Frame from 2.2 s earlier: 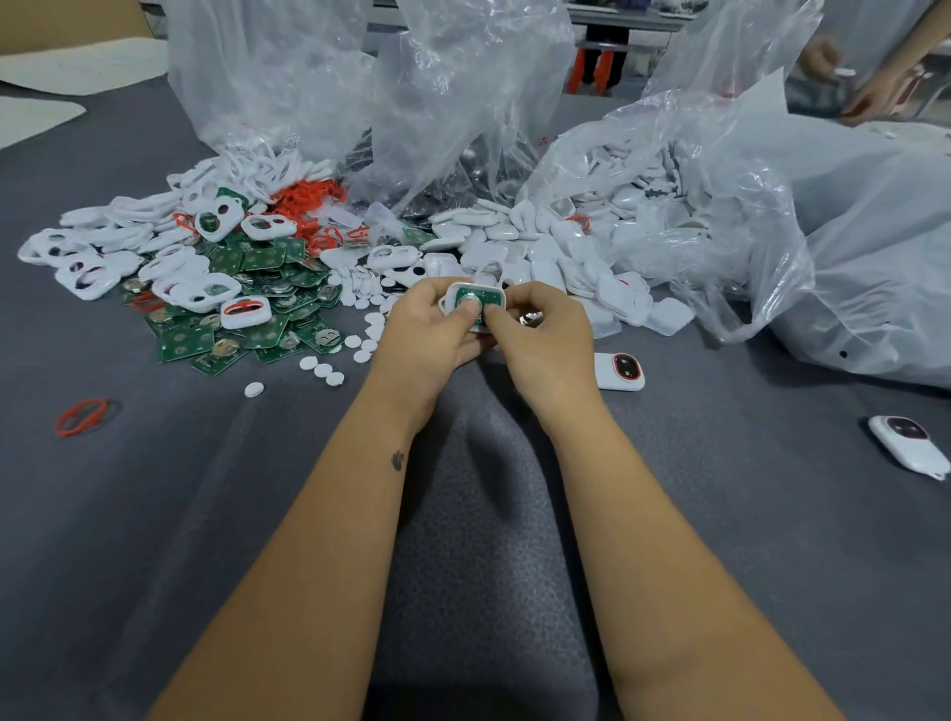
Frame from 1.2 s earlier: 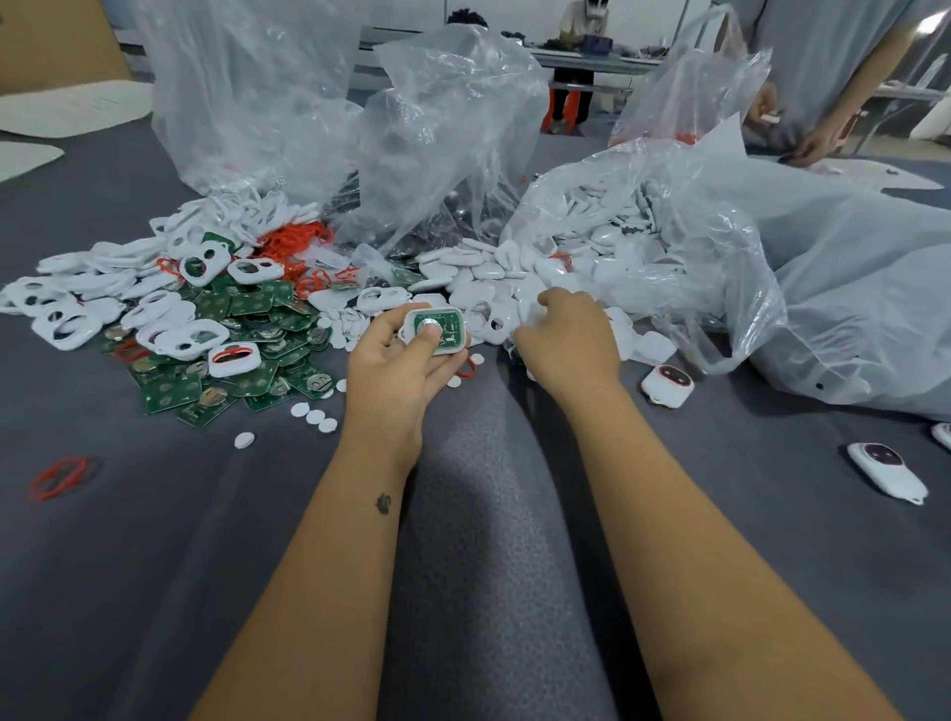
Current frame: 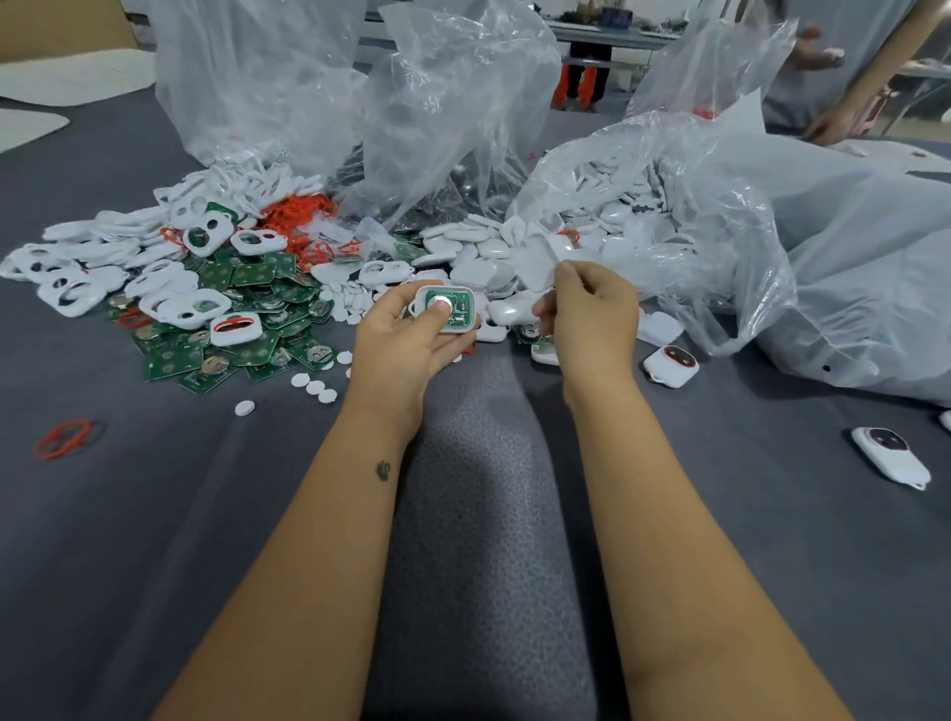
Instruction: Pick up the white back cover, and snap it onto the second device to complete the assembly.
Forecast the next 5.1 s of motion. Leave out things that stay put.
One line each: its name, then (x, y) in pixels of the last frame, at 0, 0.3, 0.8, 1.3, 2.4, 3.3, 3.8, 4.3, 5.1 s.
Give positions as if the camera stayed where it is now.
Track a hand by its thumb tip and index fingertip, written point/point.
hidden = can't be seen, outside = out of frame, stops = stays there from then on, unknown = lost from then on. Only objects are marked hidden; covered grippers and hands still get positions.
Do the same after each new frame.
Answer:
white casing with dark lens: (444, 308) (443, 308) (443, 310) (443, 310) (444, 313) (442, 310) (443, 312) (447, 317) (464, 325)
white back cover: (536, 263) (496, 284) (498, 287) (489, 293) (484, 311) (510, 292) (500, 294) (480, 302) (468, 319)
left hand: (445, 307)/(449, 291) (443, 304)/(447, 289) (443, 305)/(447, 290) (442, 305)/(452, 292) (443, 309)/(452, 290) (439, 304)/(445, 289) (443, 306)/(451, 291) (440, 303)/(453, 292) (422, 289)/(467, 302)
right hand: (566, 275)/(540, 290) (517, 295)/(509, 305) (519, 295)/(506, 310) (512, 299)/(501, 308) (505, 319)/(524, 337) (505, 310)/(506, 271) (490, 315)/(497, 274) (472, 325)/(489, 287) (460, 342)/(468, 295)

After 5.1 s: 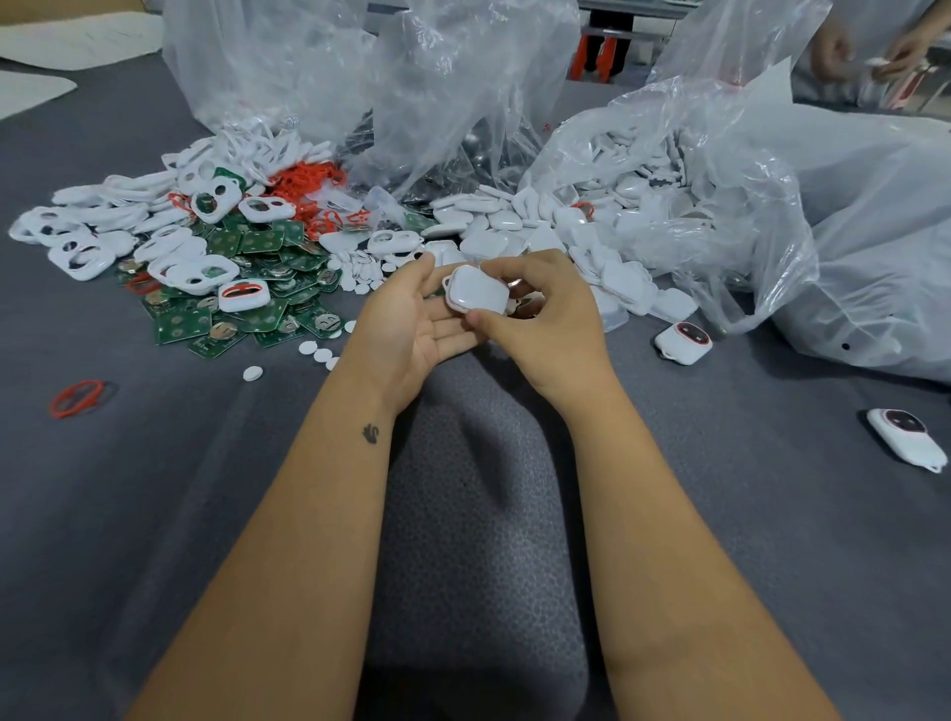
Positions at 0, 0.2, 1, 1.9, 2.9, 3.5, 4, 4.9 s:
white casing with dark lens: (474, 296) (473, 300) (471, 299) (485, 288) (497, 296) (472, 265) (512, 250) (915, 475)
left hand: (432, 258)/(477, 273) (441, 266)/(476, 275) (453, 281)/(479, 268) (460, 275)/(479, 268) (480, 276)/(492, 277) (447, 267)/(446, 234) (496, 278)/(482, 230) (503, 298)/(529, 276)
right hand: (470, 313)/(479, 265) (471, 318)/(476, 270) (465, 316)/(472, 260) (507, 265)/(490, 292) (507, 282)/(495, 266) (477, 302)/(487, 247) (507, 295)/(508, 278) (662, 423)/(665, 397)

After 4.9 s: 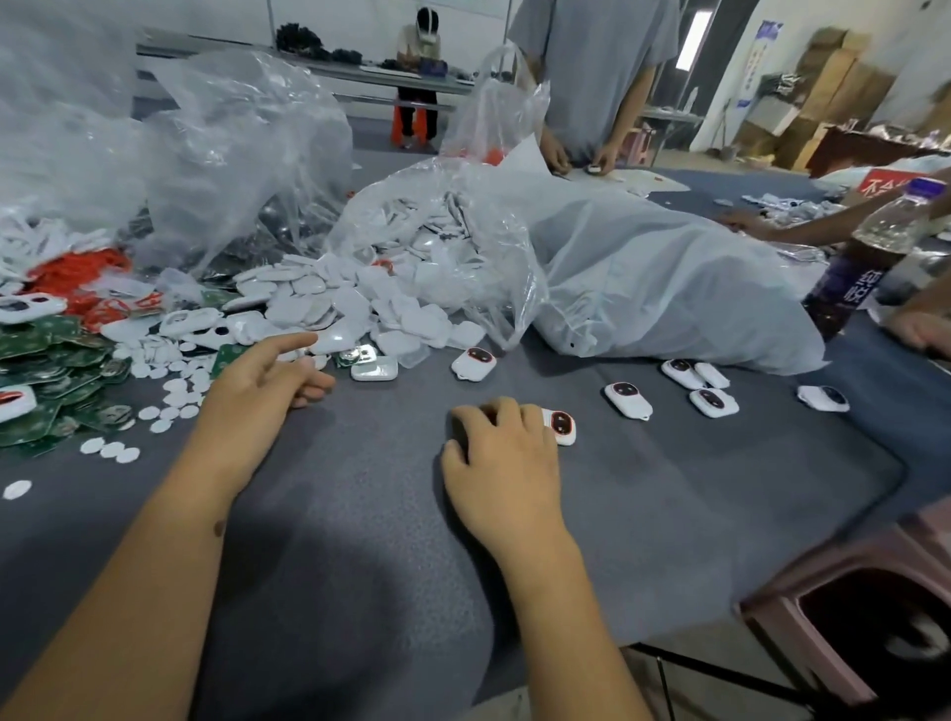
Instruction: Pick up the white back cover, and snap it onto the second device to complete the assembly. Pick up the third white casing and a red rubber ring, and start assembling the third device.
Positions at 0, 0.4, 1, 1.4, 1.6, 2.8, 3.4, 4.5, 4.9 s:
white casing with dark lens: (550, 427) (591, 433) (490, 414) stops
empty white casing with two holes: hidden hidden hidden hidden hidden (226, 326) outside outside outside
left hand: (302, 357)/(321, 334) (298, 349)/(322, 331) (223, 360)/(252, 339) (40, 397)/(20, 353) (21, 394)/(30, 352) (210, 317)/(214, 297) outside/(5, 291) outside outside
right hand: (454, 434)/(458, 412) (425, 405)/(441, 405) (267, 372)/(271, 356) (261, 381)/(260, 370) (261, 382)/(260, 374) (231, 350)/(238, 356) (232, 351)/(224, 340) (138, 298)/(82, 276) (143, 308)/(115, 301)

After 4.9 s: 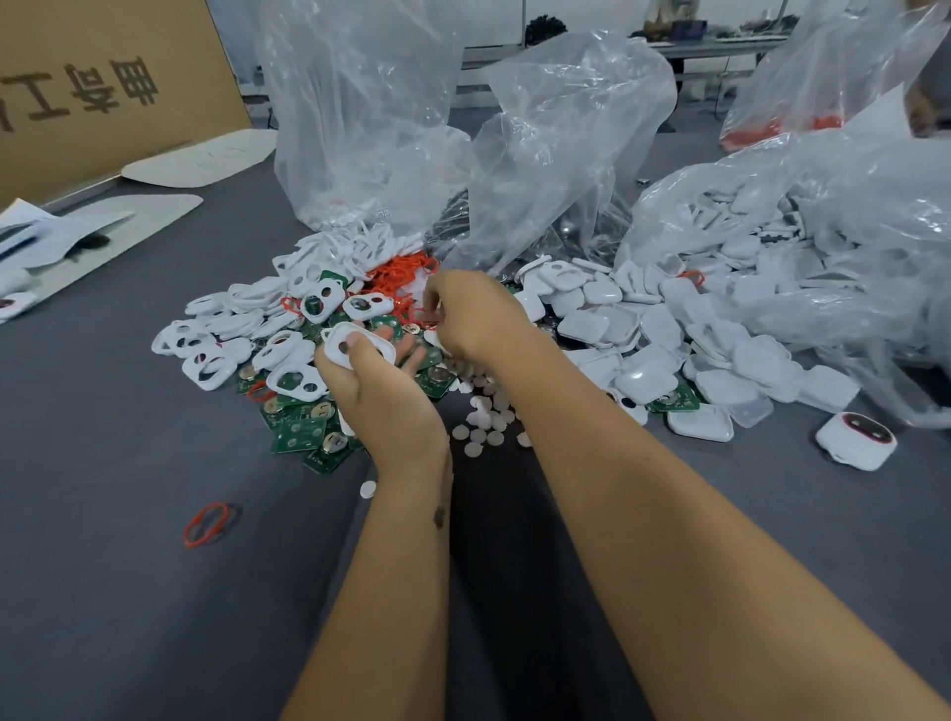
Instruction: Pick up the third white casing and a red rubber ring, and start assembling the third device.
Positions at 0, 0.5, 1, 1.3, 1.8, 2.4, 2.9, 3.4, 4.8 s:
empty white casing with two holes: (360, 348) (374, 349) (421, 331) (537, 356) (561, 373) (550, 376) (561, 371) (594, 379) (613, 394)
red rubber ring: hidden hidden (488, 292) (634, 356) (626, 375) (618, 374) (628, 377) (641, 369) (648, 397)
left hand: (352, 341)/(345, 319) (371, 341)/(387, 331) (417, 318)/(440, 329) (546, 357)/(565, 350) (599, 365)/(601, 354) (567, 360)/(582, 354) (555, 355)/(596, 339) (583, 388)/(601, 369) (626, 398)/(643, 398)
right hand: (454, 315)/(431, 306) (448, 319)/(445, 318) (498, 294)/(496, 308) (653, 360)/(637, 360) (646, 374)/(626, 368) (611, 400)/(618, 393) (617, 398)/(635, 339) (640, 380)/(638, 355) (641, 385)/(643, 370)

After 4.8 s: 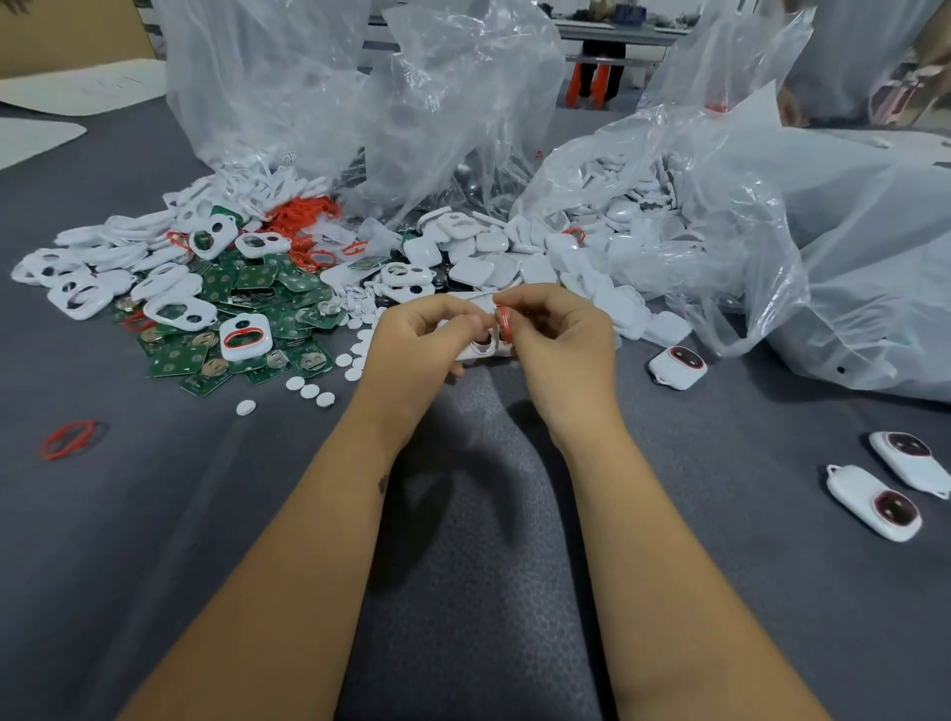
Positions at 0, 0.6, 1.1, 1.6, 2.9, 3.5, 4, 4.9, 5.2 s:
empty white casing with two holes: (473, 318) (460, 331) (459, 314) (460, 319) (458, 320) (449, 316) (441, 305) (461, 316) (464, 322)
red rubber ring: (504, 323) (478, 331) (477, 323) (478, 325) (478, 328) (469, 323) (459, 306) (480, 316) (480, 327)
left hand: (481, 320)/(497, 322) (469, 321)/(470, 325) (455, 307)/(463, 283) (460, 311)/(466, 289) (474, 330)/(474, 294) (460, 319)/(471, 300) (455, 301)/(444, 282) (475, 327)/(467, 298) (477, 335)/(475, 306)
right hand: (502, 314)/(496, 296) (458, 347)/(469, 308) (468, 343)/(477, 303) (472, 327)/(476, 304) (470, 335)/(479, 330) (451, 338)/(464, 307) (470, 314)/(470, 315) (484, 314)/(487, 320) (494, 324)/(486, 323)

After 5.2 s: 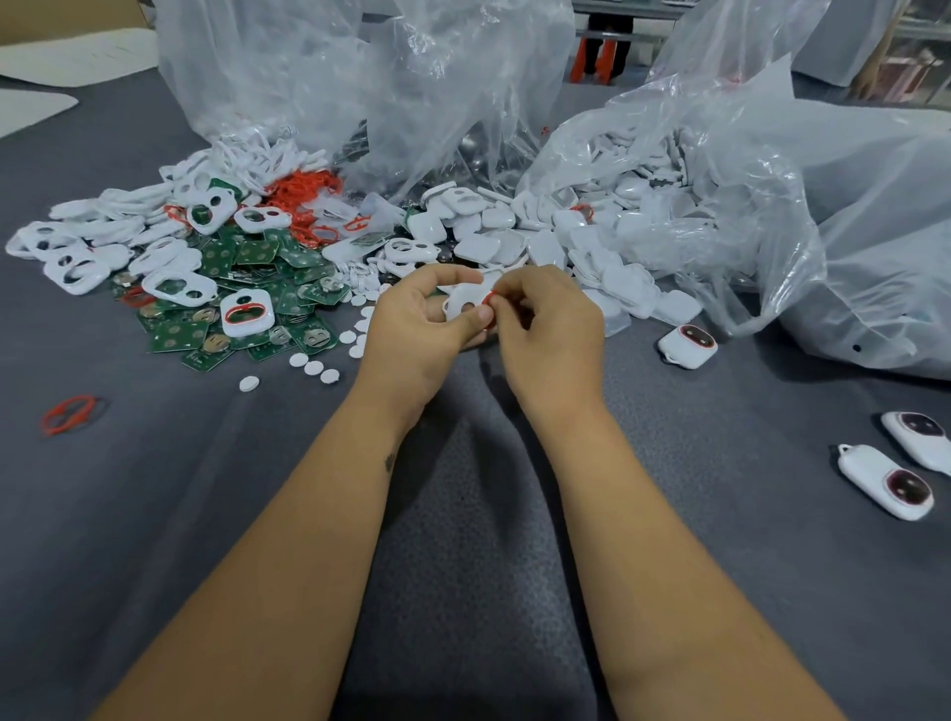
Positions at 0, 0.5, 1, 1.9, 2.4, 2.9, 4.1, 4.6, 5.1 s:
empty white casing with two holes: (471, 299) (466, 299) (469, 298) (482, 289) (475, 291) (462, 291) (477, 290) (474, 294) (447, 283)
red rubber ring: (487, 303) (482, 302) (484, 305) (493, 298) (492, 298) (480, 296) (495, 295) (490, 298) (468, 283)
left hand: (484, 312)/(482, 282) (471, 285)/(489, 286) (473, 283)/(489, 283) (490, 321)/(498, 287) (488, 318)/(496, 289) (477, 311)/(485, 291) (492, 305)/(497, 287) (485, 309)/(493, 291) (464, 289)/(476, 289)
right hand: (501, 301)/(493, 300) (499, 286)/(501, 296) (498, 288)/(495, 294) (504, 291)/(506, 294) (500, 298)/(503, 301) (487, 303)/(485, 304) (510, 289)/(508, 289) (498, 304)/(499, 319) (476, 301)/(467, 284)

